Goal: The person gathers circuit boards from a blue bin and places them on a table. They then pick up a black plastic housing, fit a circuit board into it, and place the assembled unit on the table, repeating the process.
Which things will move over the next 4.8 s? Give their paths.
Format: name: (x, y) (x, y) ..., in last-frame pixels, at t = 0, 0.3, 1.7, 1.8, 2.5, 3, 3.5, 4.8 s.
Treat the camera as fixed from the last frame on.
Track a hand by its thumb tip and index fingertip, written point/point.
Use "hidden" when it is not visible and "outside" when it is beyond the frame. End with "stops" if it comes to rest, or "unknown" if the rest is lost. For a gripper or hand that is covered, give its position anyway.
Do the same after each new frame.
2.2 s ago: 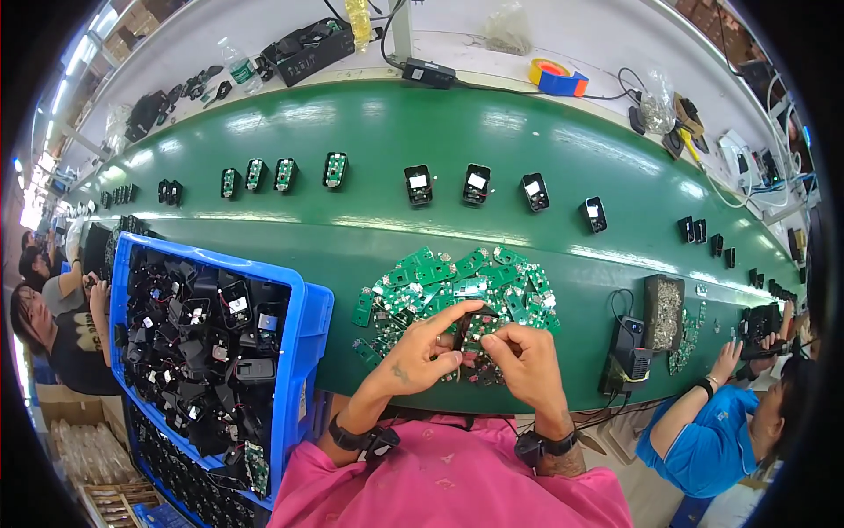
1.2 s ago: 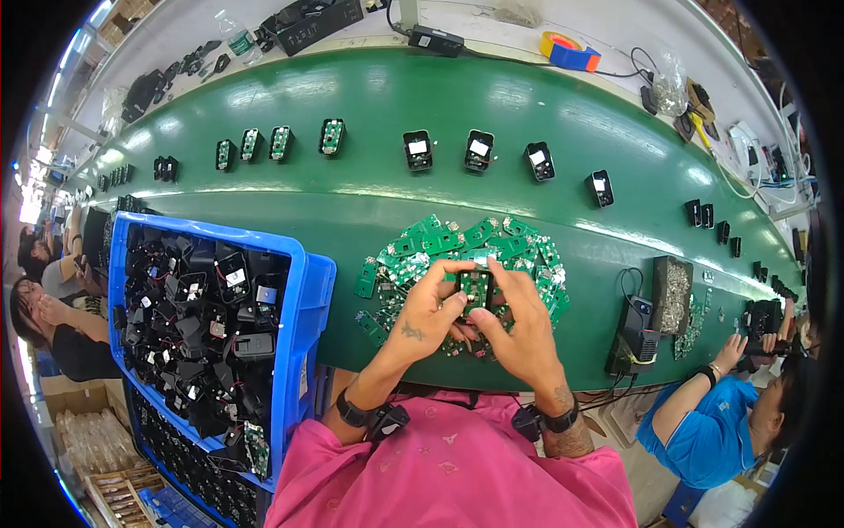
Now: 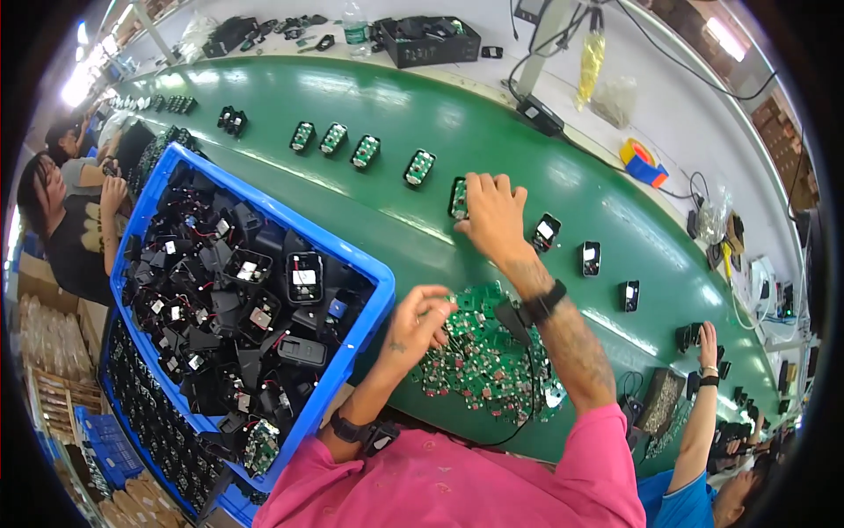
black plastic housing: hidden hidden (470, 349) (480, 346) (480, 342) (521, 342) (519, 354) (531, 370)
green circuit board: hidden hidden hidden hidden (557, 303) (554, 362) (523, 364) (523, 393)
left hand: (445, 305)/(444, 292) (434, 331)/(434, 319) (474, 352)/(472, 327) (487, 352)/(483, 323) (490, 351)/(483, 319) (533, 364)/(524, 318) (516, 369)/(524, 333) (516, 393)/(532, 347)
right hand: (468, 232)/(475, 185) (480, 234)/(494, 180) (546, 305)/(550, 298) (569, 308)/(567, 305) (560, 313)/(568, 308) (552, 358)/(544, 350) (536, 365)/(542, 351) (530, 402)/(531, 402)

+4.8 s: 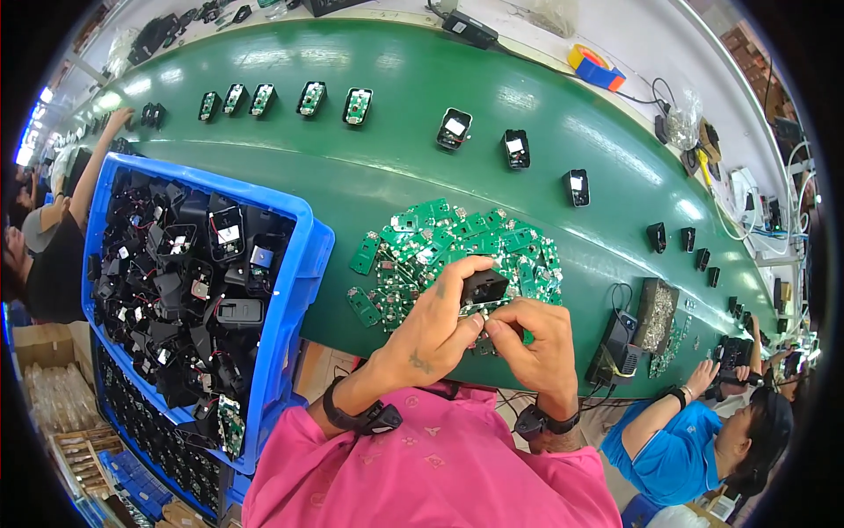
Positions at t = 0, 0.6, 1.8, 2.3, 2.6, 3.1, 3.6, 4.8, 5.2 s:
black plastic housing: (483, 288) (480, 286) (496, 290) (504, 292) (488, 293) (478, 291) (384, 165) (398, 215) (369, 136)
green circuit board: (483, 317) (480, 311) (487, 314) (497, 301) (487, 293) (477, 288) (386, 165) (397, 212) (372, 135)
left hand: (474, 317)/(482, 262) (468, 319)/(479, 262) (475, 303)/(498, 258) (471, 303)/(487, 254) (470, 299)/(478, 262) (464, 293)/(472, 260) (381, 237)/(379, 217) (407, 236)/(406, 209) (399, 234)/(384, 204)
right hand: (494, 326)/(495, 326) (484, 316)/(487, 314) (478, 329)/(481, 333) (498, 309)/(498, 322) (494, 306)/(500, 314) (482, 281)/(486, 247) (404, 198)/(399, 142) (431, 246)/(426, 192) (390, 169)/(382, 119)

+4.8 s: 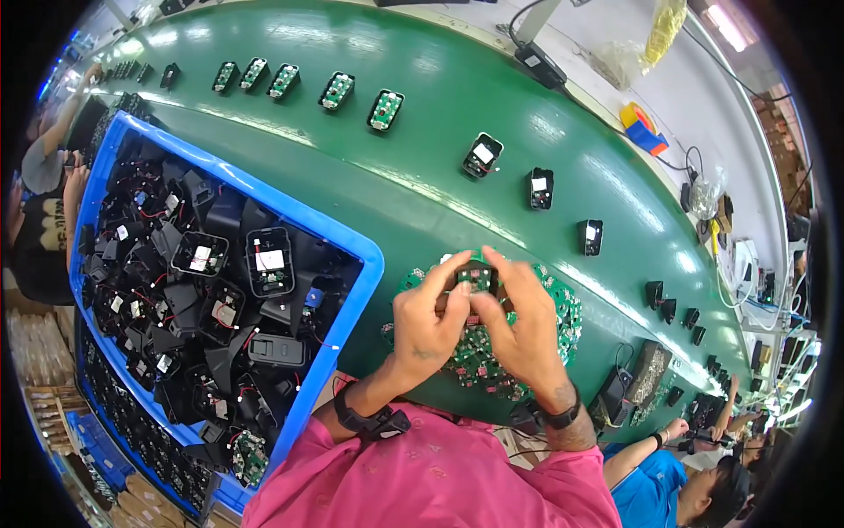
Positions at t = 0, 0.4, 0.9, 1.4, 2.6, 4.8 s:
black plastic housing: (476, 282) (436, 172) (434, 134) stops
green circuit board: (476, 280) (439, 172) (434, 131) stops
black plastic housing: (483, 154) (483, 154) (476, 157) (462, 347) (479, 318) (489, 370)
green circuit board: hidden hidden hidden hidden (524, 313) (499, 400)
left hand: (463, 289)/(464, 259) (448, 280)/(434, 243) (445, 309)/(443, 284) (458, 366)/(459, 322) (475, 321)/(487, 313) (495, 406)/(507, 343)
right hand: (484, 303)/(492, 250) (445, 206)/(448, 151) (474, 185)/(489, 139) (474, 383)/(475, 329) (532, 323)/(532, 317) (512, 409)/(519, 408)

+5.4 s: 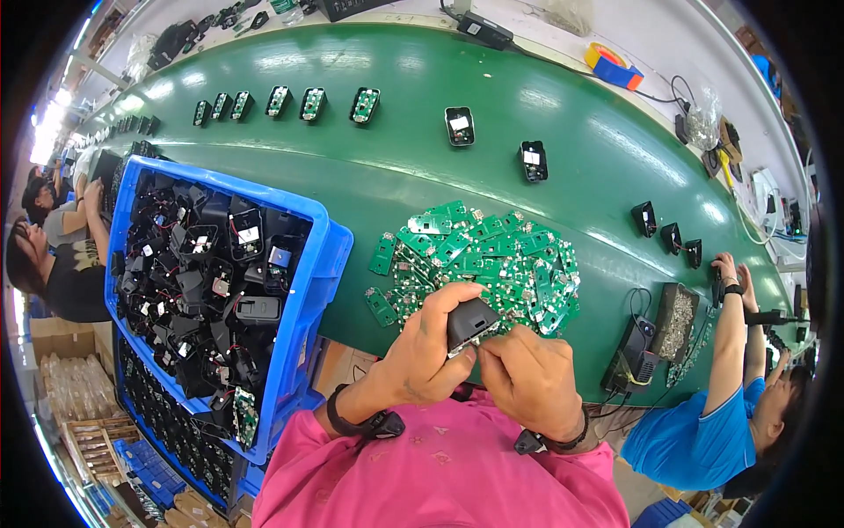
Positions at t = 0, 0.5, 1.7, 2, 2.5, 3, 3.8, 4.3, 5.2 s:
black plastic housing: (471, 323) (472, 302) (480, 324) (502, 299) (524, 303) (512, 298) (383, 111) (354, 114) (354, 114)
green circuit board: (475, 342) (482, 327) (513, 330) (498, 335) (521, 316) (510, 299) (383, 111) (354, 112) (354, 112)
black plastic housing: (459, 127) (459, 127) (459, 127) (459, 127) (459, 127) (459, 127) (435, 144) (426, 152) (373, 295)
left hand: (463, 350)/(468, 286) (480, 326)/(458, 265) (501, 316)/(512, 263) (480, 304)/(491, 254) (484, 309)/(498, 267) (483, 297)/(490, 262) (412, 262)/(404, 236) (404, 268)/(403, 245) (395, 291)/(392, 269)
right hand: (487, 352)/(490, 351) (495, 315)/(501, 317) (533, 300)/(527, 302) (504, 317)/(512, 322) (517, 301)/(521, 312) (505, 292)/(511, 262) (408, 141)/(397, 100) (441, 154)/(445, 129) (443, 231)/(447, 213)

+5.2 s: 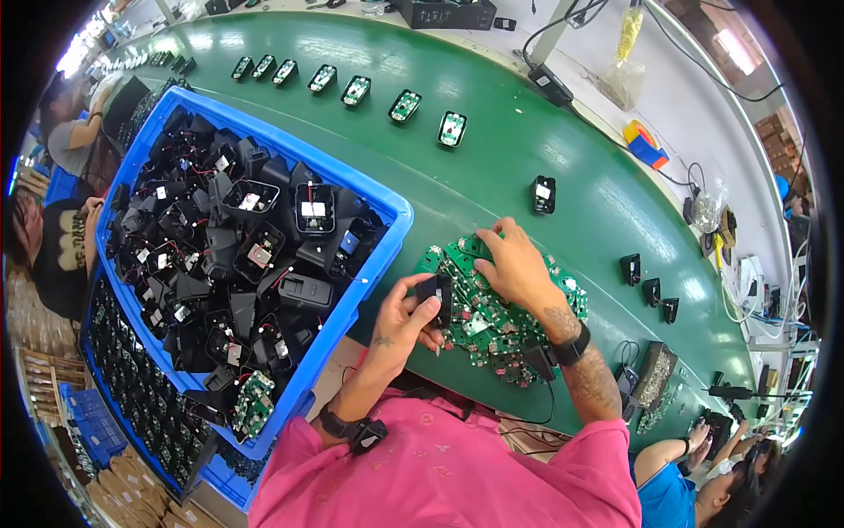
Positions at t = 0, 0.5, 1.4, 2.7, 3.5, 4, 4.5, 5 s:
black plastic housing: (434, 300) (449, 285) (502, 296) (518, 325) (508, 331) (516, 337) (538, 333) (528, 340)
green circuit board: hidden (518, 258) (510, 312) (507, 346) (502, 343) (526, 358) (531, 345) (525, 338)
left hand: (436, 301)/(429, 279) (454, 283)/(448, 263) (492, 320)/(498, 271) (495, 352)/(515, 294) (494, 356)/(501, 301) (493, 354)/(517, 323) (499, 333)/(522, 295) (500, 334)/(515, 304)
right hand: (484, 255)/(490, 240) (521, 252)/(518, 253) (520, 310)/(523, 301) (511, 358)/(514, 358) (504, 344)/(506, 342) (515, 346)/(512, 356) (530, 338)/(530, 348) (524, 327)/(530, 316)

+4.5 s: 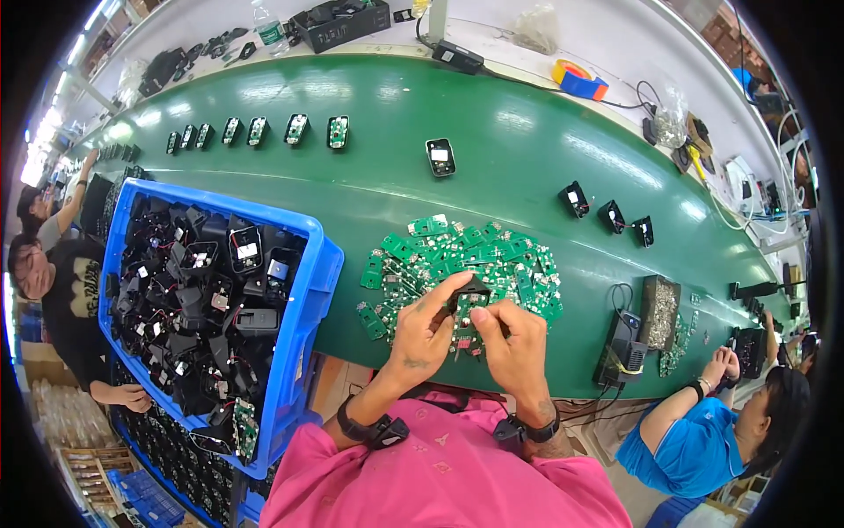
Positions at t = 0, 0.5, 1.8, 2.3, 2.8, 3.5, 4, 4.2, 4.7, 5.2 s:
black plastic housing: (470, 304) (468, 314) (427, 273) (444, 217) (459, 167) stops
green circuit board: (468, 318) (467, 312) (427, 270) (444, 215) (459, 165) stops
black plastic housing: (440, 157) (440, 157) (440, 157) (440, 157) (353, 317) (336, 385) (352, 383) (374, 391) (400, 374) (422, 361)
green circuit board: hidden hidden hidden hidden hidden hidden hidden (447, 386) (455, 361) (436, 367)
left hand: (450, 315)/(457, 270) (452, 315)/(459, 282) (427, 282)/(424, 255) (374, 319)/(374, 296) (373, 310)/(374, 274) (362, 380)/(361, 330) (368, 371)/(366, 336) (391, 373)/(392, 350) (417, 353)/(413, 345) (435, 380)/(426, 322)
right hand: (477, 312)/(484, 321) (472, 302)/(478, 289) (439, 296)/(435, 239) (437, 169)/(448, 122) (389, 337)/(370, 277) (429, 397)/(417, 382) (428, 401)/(426, 396) (450, 398)/(441, 383) (458, 378)/(461, 365) (459, 374)/(449, 362)

